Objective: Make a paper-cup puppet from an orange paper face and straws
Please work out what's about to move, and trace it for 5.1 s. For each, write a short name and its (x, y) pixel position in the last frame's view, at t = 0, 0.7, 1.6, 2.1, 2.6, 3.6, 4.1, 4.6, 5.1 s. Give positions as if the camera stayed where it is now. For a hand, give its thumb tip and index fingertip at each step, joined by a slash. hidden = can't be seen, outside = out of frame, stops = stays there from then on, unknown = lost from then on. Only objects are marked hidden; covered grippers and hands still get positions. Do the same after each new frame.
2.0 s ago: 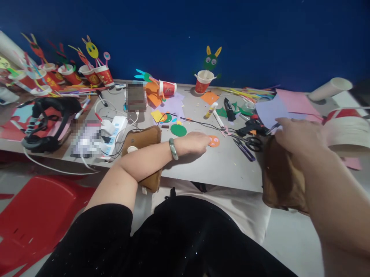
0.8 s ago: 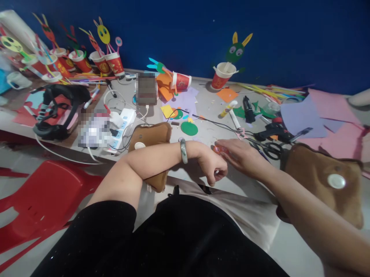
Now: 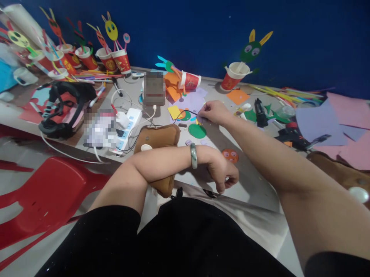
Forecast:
small purple paper ear: hidden (199, 117) (249, 142) (253, 143) (253, 159) (245, 140) (242, 132) (241, 131) (228, 141)
small purple paper ear: hidden hidden hidden hidden hidden hidden (246, 134) (248, 132) (241, 141)
left hand: (216, 192)/(222, 187) (216, 203)/(220, 197) (246, 145)/(249, 151) (264, 148)/(247, 148) (261, 167)/(244, 163) (205, 116)/(204, 113) (245, 132)/(241, 132) (239, 128)/(237, 128) (227, 137)/(231, 135)
right hand: (198, 115)/(201, 115) (199, 118)/(202, 118) (258, 128)/(251, 132) (305, 119)/(304, 118) (276, 126)/(272, 119) (262, 129)/(258, 132) (250, 128)/(245, 131) (248, 131)/(242, 130) (237, 136)/(236, 134)

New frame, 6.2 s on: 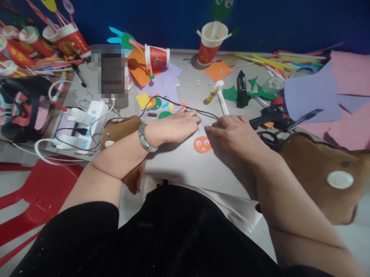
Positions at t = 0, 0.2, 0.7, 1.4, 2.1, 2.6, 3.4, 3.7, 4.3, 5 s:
red paper-cup puppet with green face and blue ears: (156, 59) (156, 59) (156, 59) (156, 59) (150, 59) (145, 51) (168, 46) (174, 44) stops
left hand: (188, 127)/(188, 135) (188, 130)/(192, 134) (189, 119)/(195, 123) (188, 123)/(199, 124) (192, 122)/(202, 124) (191, 124)/(200, 125) (191, 121)/(200, 125) (192, 122)/(201, 125) (187, 124)/(201, 125) (183, 124)/(200, 123)
right hand: (218, 132)/(204, 129) (214, 132)/(203, 128) (216, 127)/(207, 125) (207, 97)/(212, 95) (161, 69)/(152, 67) (146, 68)/(152, 71) unknown

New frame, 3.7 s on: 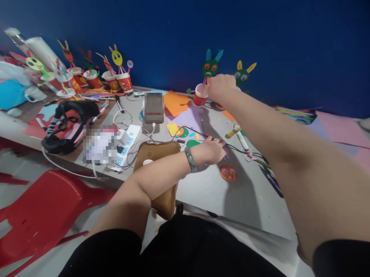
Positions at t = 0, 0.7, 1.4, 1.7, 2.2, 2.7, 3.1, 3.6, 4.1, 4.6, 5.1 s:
yellow glue stick: (232, 132) (232, 132) (232, 129) (232, 128) (248, 143) (247, 155) (239, 160) (234, 160) (242, 158) (237, 158) (234, 161)
left hand: (217, 152)/(222, 156) (211, 153)/(222, 156) (209, 153)/(222, 154) (211, 153)/(222, 154) (210, 154)/(225, 153) (206, 155)/(225, 154) (208, 156)/(222, 156) stops
right hand: (197, 88)/(206, 91) (236, 119)/(236, 113) (229, 131)/(235, 129) (230, 131)/(235, 129) (244, 147)/(245, 144) (241, 156)/(240, 153) (233, 161)/(232, 159) (232, 162)/(229, 160) (237, 160)/(235, 158) (232, 159)/(230, 157) (233, 163)/(229, 161)

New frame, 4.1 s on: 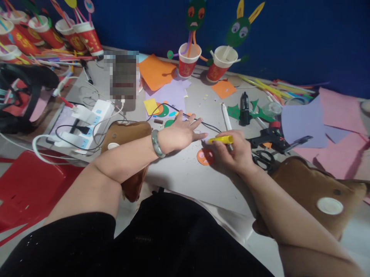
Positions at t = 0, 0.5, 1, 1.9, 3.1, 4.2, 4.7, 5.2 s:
yellow glue stick: (221, 140) (217, 140) (214, 142) (229, 137) (226, 135) (220, 137) (226, 138) (224, 137)
right hand: (216, 142)/(214, 139) (211, 141)/(209, 139) (211, 145)/(208, 143) (221, 137)/(222, 135) (218, 137)/(218, 135) (214, 138)/(215, 137) (219, 137)/(220, 137) (216, 138)/(217, 135)

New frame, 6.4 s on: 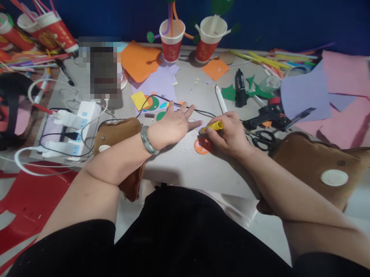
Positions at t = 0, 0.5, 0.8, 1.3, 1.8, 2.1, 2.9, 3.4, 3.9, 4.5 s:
yellow glue stick: (213, 127) (228, 120) (210, 127) (220, 124) (213, 127) (218, 126) (225, 121) (220, 122) (216, 124) (214, 125)
right hand: (204, 128)/(206, 127) (216, 124)/(217, 122) (203, 130)/(204, 128) (212, 124)/(214, 124) (204, 129)/(206, 127) (210, 127)/(211, 125) (214, 123)/(214, 122) (212, 124)/(213, 123) (209, 126)/(211, 125) (208, 128)/(208, 125)

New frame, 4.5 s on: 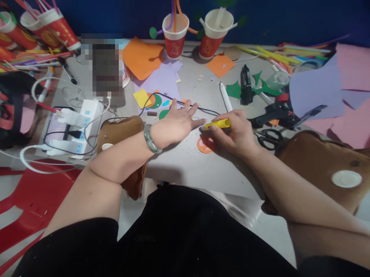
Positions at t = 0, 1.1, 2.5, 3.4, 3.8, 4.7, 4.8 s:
yellow glue stick: (219, 124) (246, 109) (238, 93) stops
small purple paper ear: (203, 128) (203, 128) hidden hidden (207, 116) (211, 114) (213, 112)
left hand: (188, 123)/(203, 120) (187, 124)/(203, 120) (187, 109)/(191, 111) (190, 112)/(195, 110) (205, 118)/(202, 119) (208, 118)/(206, 121) (210, 115)/(207, 118)
right hand: (211, 126)/(212, 124) (239, 107)/(238, 106) (201, 114)/(198, 115) (201, 115)/(200, 117) (211, 110)/(211, 112) (219, 103)/(228, 100) (216, 105)/(220, 106)

